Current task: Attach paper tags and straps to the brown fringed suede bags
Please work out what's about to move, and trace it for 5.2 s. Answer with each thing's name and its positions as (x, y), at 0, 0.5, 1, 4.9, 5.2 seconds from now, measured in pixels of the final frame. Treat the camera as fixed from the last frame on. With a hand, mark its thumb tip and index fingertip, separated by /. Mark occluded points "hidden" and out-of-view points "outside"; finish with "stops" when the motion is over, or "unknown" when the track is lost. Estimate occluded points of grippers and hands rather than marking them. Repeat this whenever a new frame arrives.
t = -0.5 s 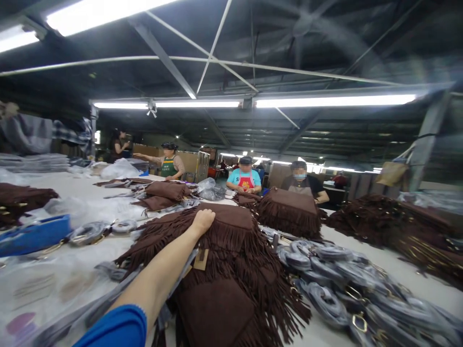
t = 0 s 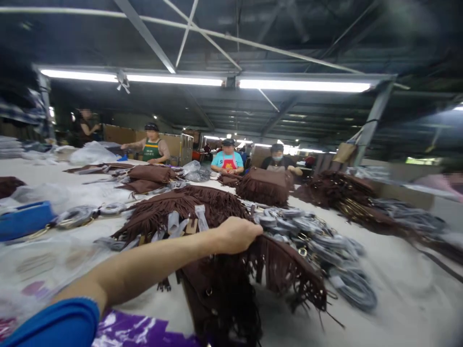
brown fringed suede bag: (264, 262) (328, 287) (297, 328) (303, 318) (303, 318)
brown paper tag with string: hidden hidden hidden (161, 282) outside
left hand: (250, 241)/(253, 244) (282, 212)/(271, 219) (233, 327)/(252, 311) (184, 244)/(180, 241) outside

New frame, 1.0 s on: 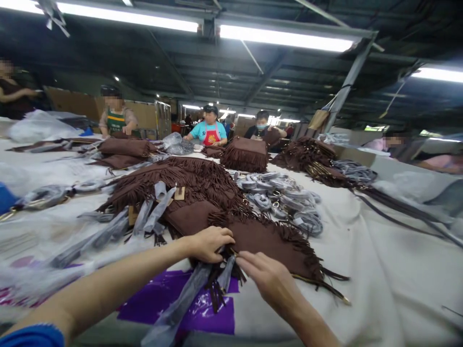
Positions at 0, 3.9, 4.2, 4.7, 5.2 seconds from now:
brown paper tag with string: hidden (155, 230) (255, 331) hidden hidden
left hand: (221, 257)/(235, 245) (173, 199)/(169, 199) (251, 274)/(252, 271) (282, 306)/(281, 311) (258, 306)/(258, 312)
right hand: (251, 265)/(240, 260) (224, 253)/(221, 231) (231, 279)/(227, 285) (313, 337)/outside (278, 317)/(273, 330)

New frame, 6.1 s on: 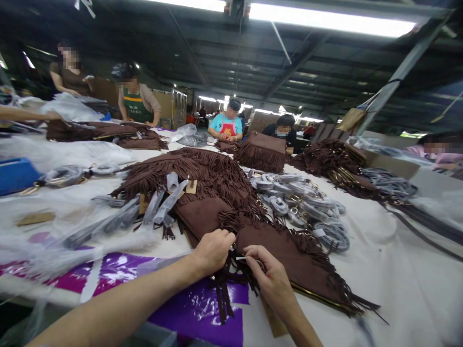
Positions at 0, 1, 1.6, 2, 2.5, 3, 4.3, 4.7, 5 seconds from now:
brown fringed suede bag: (289, 260) (289, 262) (288, 261) (295, 270) (297, 273) (291, 266) (296, 275) (298, 274) (300, 274)
brown paper tag with string: (275, 318) (274, 313) (271, 309) (276, 318) (251, 287) (260, 306) (255, 290) stops
left hand: (224, 247)/(230, 249) (221, 250)/(239, 240) (228, 254)/(231, 258) (229, 281)/(227, 290) (230, 296)/(225, 304) (226, 278)/(226, 286) (252, 241)/(253, 242) (249, 238)/(248, 245) (251, 238)/(245, 245)
right hand: (249, 256)/(247, 262) (247, 248)/(245, 258) (247, 247)/(247, 258) (248, 250)/(245, 264) (230, 224)/(226, 233) (240, 254)/(241, 270) (267, 230)/(262, 231) (261, 231)/(256, 235) (260, 233)/(256, 237)

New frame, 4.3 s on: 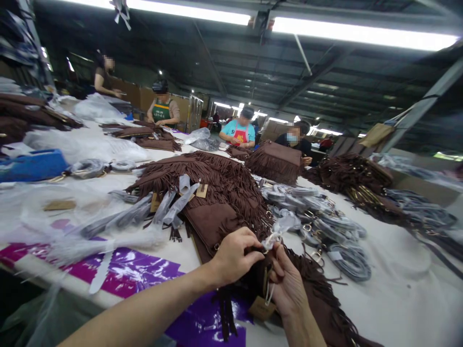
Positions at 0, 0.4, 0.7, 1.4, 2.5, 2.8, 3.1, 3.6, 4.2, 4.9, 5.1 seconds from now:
brown fringed suede bag: (307, 299) (314, 301) (318, 302) (321, 312) (283, 291) (281, 289) (281, 287) (283, 291) stops
brown paper tag with string: (262, 308) (261, 310) (262, 311) (258, 316) hidden hidden hidden (252, 333) (248, 331) (229, 326) (224, 325)
left hand: (261, 255)/(262, 255) (258, 251)/(257, 259) (260, 251)/(253, 257) (218, 228)/(218, 245) (223, 280)/(218, 285) (222, 281)/(224, 276) (218, 281)/(218, 283) (220, 253)/(222, 260) (228, 268)/(223, 277) (219, 259)/(215, 263) (218, 260)/(215, 262)
right hand: (279, 245)/(272, 245) (273, 245)/(266, 248) (272, 247)/(265, 250) (243, 266)/(240, 272) (233, 282)/(228, 292) (229, 282)/(225, 292) (227, 284)/(219, 291) (225, 262)/(221, 270) (228, 259)/(228, 271) (227, 334)/(237, 292) (236, 321)/(232, 319)

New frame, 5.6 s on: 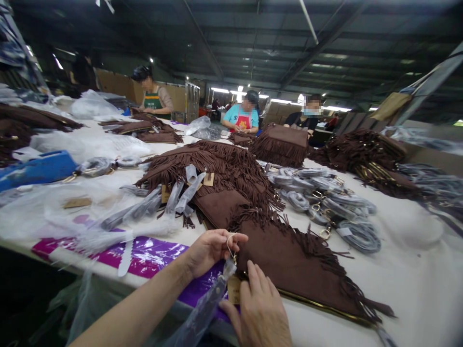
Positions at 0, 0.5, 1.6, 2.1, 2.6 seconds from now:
brown paper tag with string: (234, 290) (248, 269) hidden (202, 253) (202, 253)
left hand: (230, 244)/(230, 245) (244, 269)/(254, 255) (189, 219)/(186, 219) (118, 237)/(125, 231) (135, 240)/(138, 243)
right hand: (223, 300)/(238, 286) (256, 262)/(260, 276) (248, 280)/(246, 270) unknown

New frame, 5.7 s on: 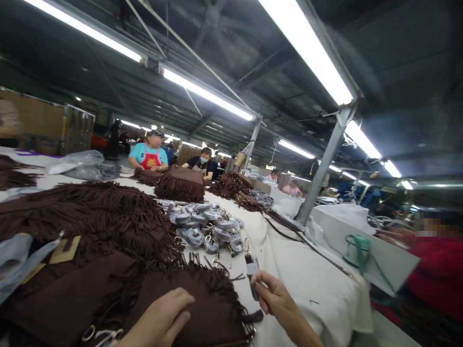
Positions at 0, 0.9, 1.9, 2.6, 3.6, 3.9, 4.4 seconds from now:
brown fringed suede bag: (192, 307) (192, 307) (190, 299) (190, 296) (192, 297) (186, 298) (202, 300)
coiled plastic-wrapped strap with gold clasp: (253, 276) outside hidden outside outside outside outside
left hand: (188, 316)/(200, 309) outside unknown
right hand: (255, 279)/(253, 288) outside (219, 316)/(223, 320) (215, 330)/outside (216, 339)/(212, 346) (224, 333)/(217, 342) (225, 330)/(220, 339)

